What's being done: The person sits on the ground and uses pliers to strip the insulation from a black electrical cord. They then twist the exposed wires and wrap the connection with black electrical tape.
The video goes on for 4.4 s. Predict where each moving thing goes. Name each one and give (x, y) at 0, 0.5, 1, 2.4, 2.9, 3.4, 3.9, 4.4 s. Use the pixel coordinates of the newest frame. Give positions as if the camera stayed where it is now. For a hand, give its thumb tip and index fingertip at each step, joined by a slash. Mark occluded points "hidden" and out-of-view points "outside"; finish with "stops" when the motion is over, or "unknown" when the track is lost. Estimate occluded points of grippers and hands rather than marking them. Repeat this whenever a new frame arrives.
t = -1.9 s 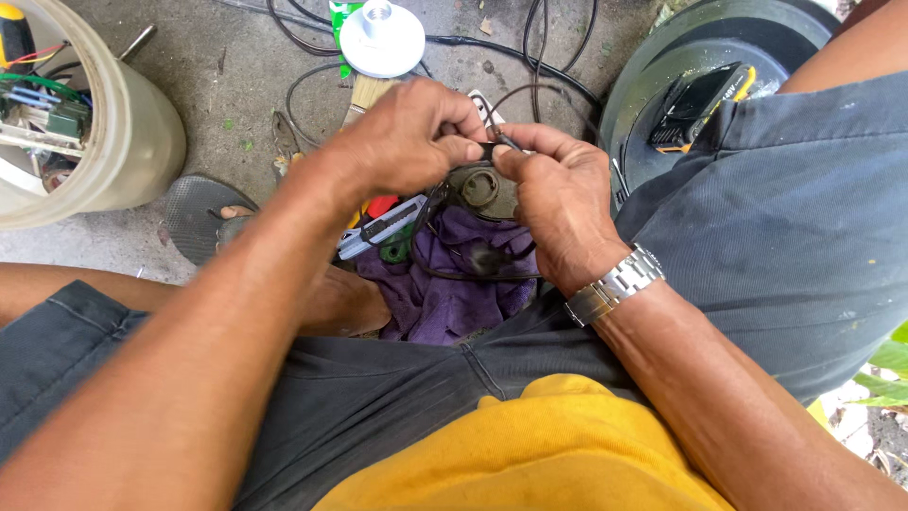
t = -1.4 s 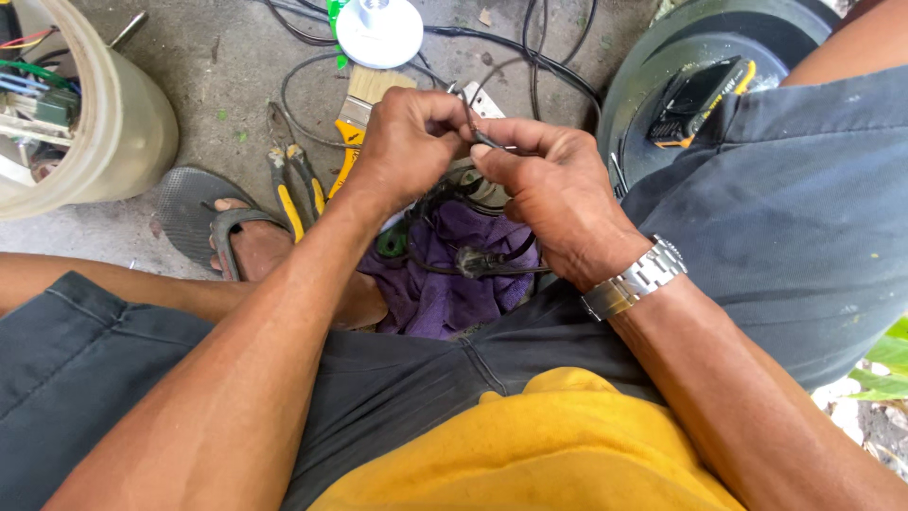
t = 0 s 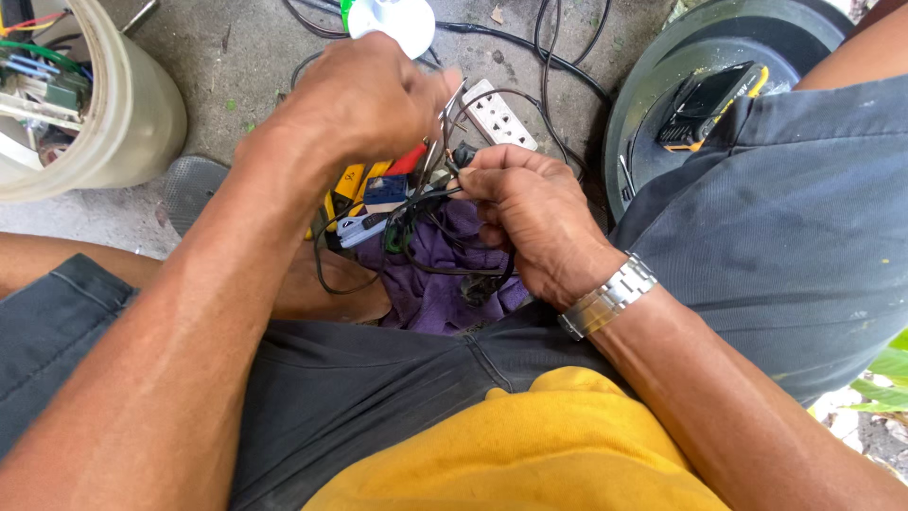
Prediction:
black power cord with plug: (457, 185) (460, 189) (458, 179) (496, 151) (486, 158) stops
strip of black electrical tape: (461, 153) (460, 164) (468, 135) (488, 138) (480, 145) (476, 151) (473, 144) (476, 133)
left hand: (451, 87)/(419, 133) (485, 133)/(427, 158) (465, 122)/(473, 125) (485, 110)/(464, 145) (474, 142)/(469, 153) (470, 165)/(462, 168) (462, 153)/(471, 127) (465, 137)/(485, 118)
right hand: (467, 178)/(472, 176) (467, 187)/(468, 179) (470, 174)/(464, 171) (509, 140)/(498, 143) (503, 152)/(488, 148) (498, 157)/(480, 153) (495, 144)/(488, 142) (486, 136)/(484, 138)

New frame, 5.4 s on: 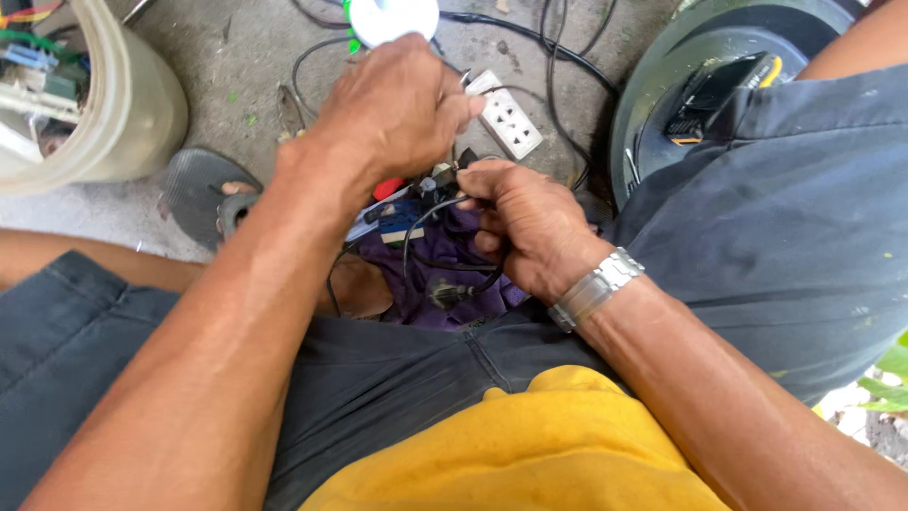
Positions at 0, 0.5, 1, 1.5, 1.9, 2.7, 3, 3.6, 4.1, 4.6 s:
black power cord with plug: (461, 193) (464, 187) (480, 158) (496, 142) (477, 152) (515, 133) (492, 128) (497, 133) (498, 135) (478, 165)
strip of black electrical tape: (465, 158) (467, 147) (471, 87) (472, 106) (478, 80) (485, 125) (487, 122) (480, 127) (493, 128) (470, 153)
left hand: (467, 110)/(437, 128) (498, 117)/(485, 133) (456, 92)/(471, 103) (449, 108)/(452, 119) (451, 102)/(472, 99) (327, 111)/(309, 84) (478, 109)/(479, 118) (460, 138)/(465, 134) (483, 139)/(480, 140) (476, 154)/(491, 140)
right hand: (465, 179)/(466, 175) (468, 173)/(464, 175) (485, 155)/(474, 161) (507, 132)/(495, 147) (482, 133)/(489, 147) (527, 123)/(521, 130) (504, 121)/(498, 130) (512, 135)/(484, 127) (516, 131)/(489, 116) (489, 159)/(485, 155)

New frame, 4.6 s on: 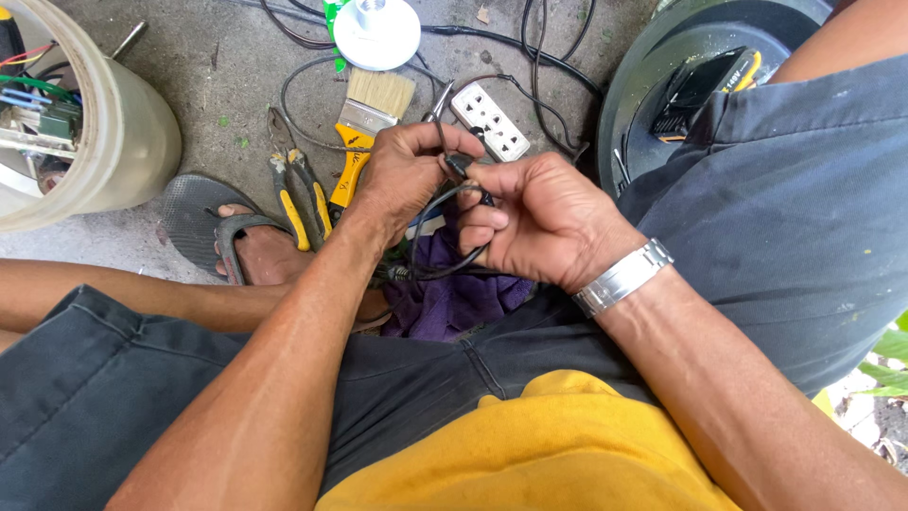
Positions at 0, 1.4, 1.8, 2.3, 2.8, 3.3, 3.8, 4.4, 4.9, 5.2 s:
black power cord with plug: (465, 176) (472, 159) (476, 162) (471, 165) (448, 168) (469, 140) (473, 154) (463, 142) (459, 129) (454, 130)
strip of black electrical tape: (457, 165) (477, 84) (425, 60) (421, 142) (410, 130) (486, 110) (468, 89) (443, 61) (397, 107) (416, 133)
left hand: (464, 165)/(478, 149) (484, 94)/(484, 96) (431, 83)/(450, 95) (424, 164)/(430, 184) (442, 176)/(455, 162) (411, 171)/(407, 193) (489, 97)/(460, 131) (458, 76)/(465, 83) (385, 110)/(406, 134) (406, 142)/(420, 162)
right hand: (474, 170)/(471, 167) (478, 158)/(471, 151) (482, 158)/(483, 160) (491, 159)/(483, 159) (440, 151)/(405, 152) (473, 135)/(475, 140) (457, 149)/(448, 155) (467, 135)/(445, 150) (470, 115)/(464, 123) (472, 112)/(444, 101)

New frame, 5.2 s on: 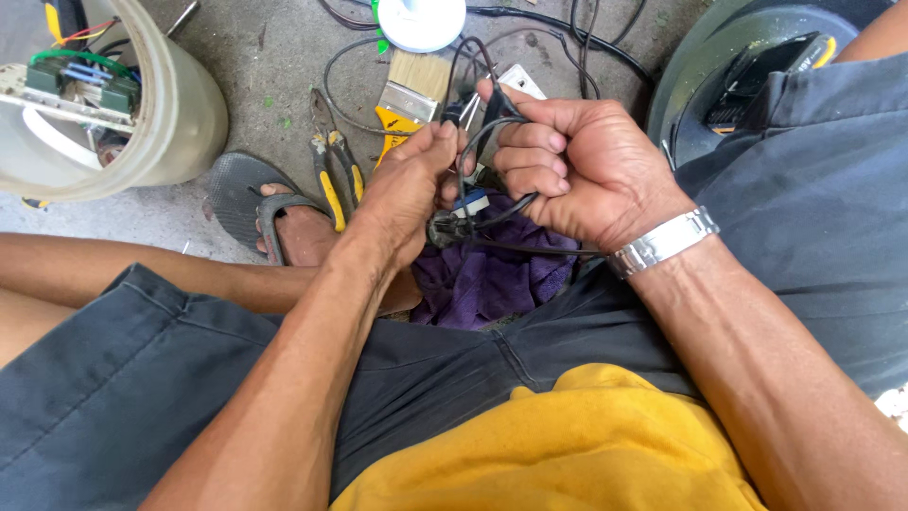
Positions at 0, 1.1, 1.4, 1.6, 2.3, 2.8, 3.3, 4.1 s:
black power cord with plug: (501, 114) (539, 90) (541, 83) (540, 84) (537, 99) (514, 146) (504, 183) (507, 133)
strip of black electrical tape: (460, 116) (497, 126) (533, 69) (533, 65) (531, 91) (503, 129) (492, 149) (521, 92)
left hand: (449, 126)/(462, 147) (448, 139)/(443, 164) (529, 102)/(542, 96) (524, 96)/(529, 94) (527, 125)/(529, 123) (519, 133)/(529, 107) (512, 146)/(531, 136) (534, 53)/(525, 74)
right hand: (521, 95)/(493, 84) (538, 79)/(558, 76) (537, 76)/(556, 69) (536, 73)/(554, 64) (568, 82)/(555, 85) (525, 135)/(514, 141) (518, 174)/(494, 167) (514, 134)/(503, 122)

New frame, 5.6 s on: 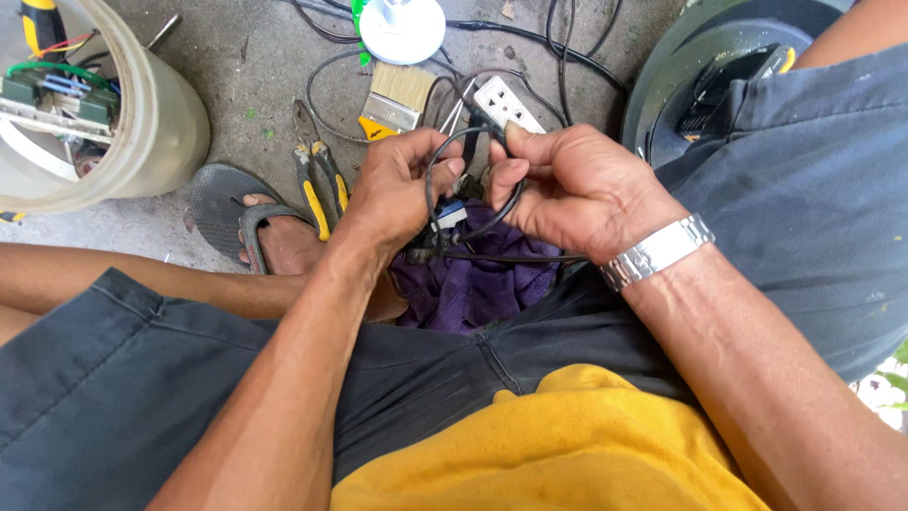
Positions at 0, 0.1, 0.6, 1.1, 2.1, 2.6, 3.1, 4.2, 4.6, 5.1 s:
black power cord with plug: (494, 133) (479, 143) (485, 137) (482, 132) (504, 125) (483, 124) (471, 165) (469, 147) (464, 143) (489, 127)
strip of black electrical tape: (472, 143) (467, 140) (492, 111) (489, 103) (499, 52) (475, 122) (463, 160) (468, 141) (459, 135) (498, 108)
small blue and beige wired component: (450, 216) (450, 216) (450, 216) (450, 216) (450, 216) (450, 216) (450, 216) (450, 216) (450, 216) (424, 147)
left hand: (464, 167)/(465, 163) (468, 171)/(476, 162) (417, 126)/(427, 120) (485, 73)/(453, 106) (462, 55)/(475, 76) (461, 125)/(462, 127) (444, 153)/(447, 155) (457, 157)/(464, 160) (452, 160)/(460, 157) (359, 41)/(363, 52)
right hand: (512, 131)/(493, 139) (497, 144)/(480, 145) (501, 129)/(491, 125) (486, 129)/(478, 121) (478, 120)/(489, 101) (492, 124)/(502, 117) (485, 173)/(488, 176) (479, 148)/(472, 162) (472, 135)/(464, 147) (496, 135)/(483, 152)

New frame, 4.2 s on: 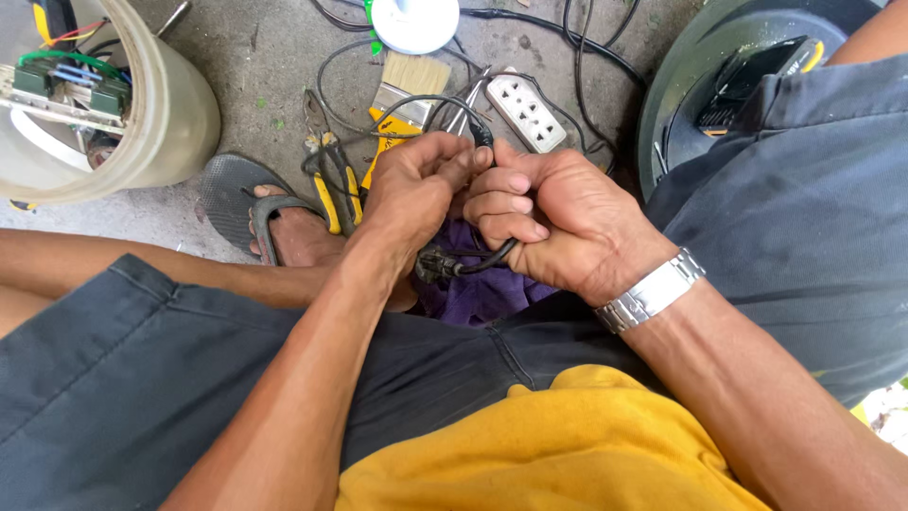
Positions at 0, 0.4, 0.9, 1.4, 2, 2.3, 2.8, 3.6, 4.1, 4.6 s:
black power cord with plug: (482, 142) (478, 138) (503, 122) (503, 136) (493, 119) (500, 114) (505, 126) (512, 108) (515, 120) (506, 140)
strip of black electrical tape: (481, 136) (473, 131) (513, 103) (511, 108) (509, 94) (521, 35) (502, 65) (502, 102) (498, 130) (488, 147)
small blue and beige wired component: (450, 227) (450, 227) (440, 144) (456, 145) (455, 146) (460, 156) hidden hidden (456, 120) (458, 132)
left hand: (469, 152)/(477, 155) (464, 155)/(473, 151) (372, 32)/(376, 43) (418, 60)/(394, 65) (540, 59)/(507, 59) (502, 46)/(508, 55) (453, 78)/(476, 74) (490, 109)/(489, 120) (477, 136)/(472, 143) (468, 154)/(471, 155)
right hand: (493, 144)/(486, 159) (487, 131)/(478, 143) (511, 130)/(497, 148) (511, 136)/(498, 142) (504, 120)/(490, 140) (511, 114)/(505, 128) (516, 115)/(506, 119) (530, 106)/(514, 103) (525, 102)/(528, 113) (522, 137)/(510, 140)

